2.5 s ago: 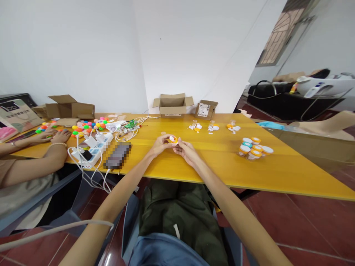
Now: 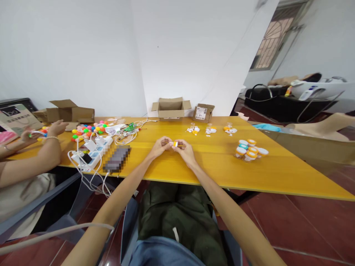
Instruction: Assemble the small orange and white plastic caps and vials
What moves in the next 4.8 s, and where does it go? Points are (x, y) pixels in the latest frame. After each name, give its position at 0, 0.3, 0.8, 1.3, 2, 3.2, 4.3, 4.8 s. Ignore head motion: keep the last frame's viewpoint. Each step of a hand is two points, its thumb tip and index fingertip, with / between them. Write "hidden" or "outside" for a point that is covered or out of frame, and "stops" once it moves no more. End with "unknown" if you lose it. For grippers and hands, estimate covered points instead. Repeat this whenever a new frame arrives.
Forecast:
orange and white vial cap: (175, 144) (175, 145) (175, 145) (175, 144) (175, 144) (176, 145) hidden (229, 149)
left hand: (175, 145)/(171, 143) (175, 144)/(171, 143) (174, 142)/(171, 145) (171, 141)/(171, 138) (172, 140)/(171, 142) (173, 141)/(172, 146) (177, 149)/(175, 150) (177, 148)/(175, 149)
right hand: (171, 147)/(174, 143) (171, 148)/(173, 143) (170, 148)/(173, 144) (170, 145)/(173, 146) (170, 144)/(173, 147) (170, 146)/(174, 145) (216, 148)/(215, 143) (190, 121)/(195, 114)

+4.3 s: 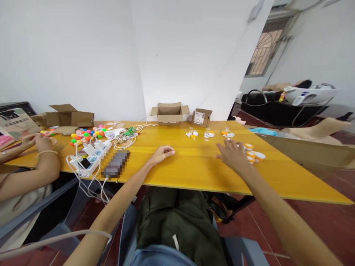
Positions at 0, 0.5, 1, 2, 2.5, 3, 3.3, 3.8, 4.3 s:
clear plastic vial: (191, 129) hidden hidden hidden hidden hidden (172, 140) (180, 139) (182, 140)
left hand: (176, 153)/(174, 154) (177, 152)/(174, 154) (177, 153)/(175, 156) (165, 144)/(166, 143) (164, 139)/(168, 140) (167, 145)/(171, 144) (167, 148)/(171, 148) (170, 150)/(172, 151) (170, 152)/(173, 150)
right hand: (215, 152)/(213, 147) (189, 125)/(194, 119) unknown

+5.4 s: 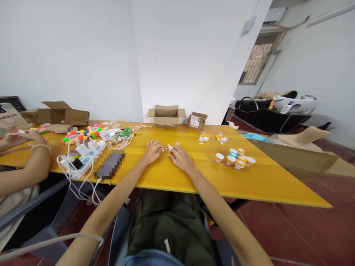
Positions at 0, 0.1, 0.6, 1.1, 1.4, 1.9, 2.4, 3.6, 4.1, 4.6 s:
left hand: (162, 149)/(164, 151) (162, 148)/(164, 151) (165, 149)/(167, 151) (165, 153)/(167, 155) (165, 154)/(166, 154) (166, 155)/(166, 155) (160, 149)/(163, 148) stops
right hand: (168, 155)/(167, 155) (168, 155)/(168, 154) (165, 154)/(166, 153) (171, 155)/(172, 155) (171, 155)/(171, 156) (169, 153)/(169, 153) (166, 153)/(165, 152) (174, 150)/(171, 149) (176, 154)/(173, 153) (174, 154)/(173, 155)

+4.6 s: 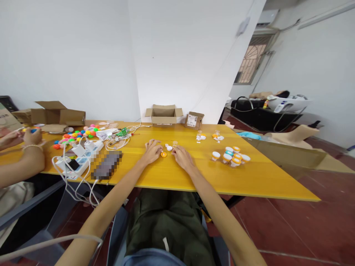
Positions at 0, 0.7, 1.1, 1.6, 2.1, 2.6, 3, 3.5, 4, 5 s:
left hand: (160, 150)/(163, 151) (166, 157)/(165, 156) (167, 158)/(166, 156) (168, 158)/(167, 156) (167, 158)/(168, 156) (167, 158)/(168, 155) (167, 158)/(168, 156) (168, 158)/(168, 156) (167, 158)/(167, 156) (160, 152)/(165, 153)
right hand: (172, 154)/(170, 154) (172, 154)/(170, 155) (170, 154)/(169, 155) (168, 154)/(167, 156) (167, 155)/(165, 157) (167, 155)/(164, 157) (167, 155)/(164, 157) (167, 155)/(164, 158) (167, 155)/(164, 157) (166, 158)/(164, 155)

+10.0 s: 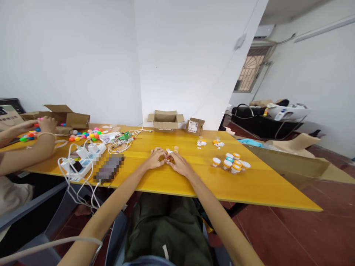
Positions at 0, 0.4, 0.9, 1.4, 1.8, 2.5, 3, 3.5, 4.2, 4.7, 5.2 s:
left hand: (166, 161)/(166, 161) (166, 161)/(166, 161) (166, 161)/(165, 161) (160, 155)/(164, 155) (157, 152)/(161, 151) (159, 153)/(163, 150) (162, 155)/(166, 155) (160, 156)/(166, 159) (162, 156)/(165, 159) (164, 155)/(166, 158) (166, 156)/(168, 160)
right hand: (166, 163)/(166, 160) (166, 162)/(165, 160) (166, 162)/(165, 160) (165, 162)/(165, 160) (165, 162)/(165, 159) (175, 154)/(170, 153) (175, 155)/(169, 154) (173, 156)/(168, 155) (172, 157)/(168, 156) (172, 157)/(168, 157) (170, 160)/(167, 159)

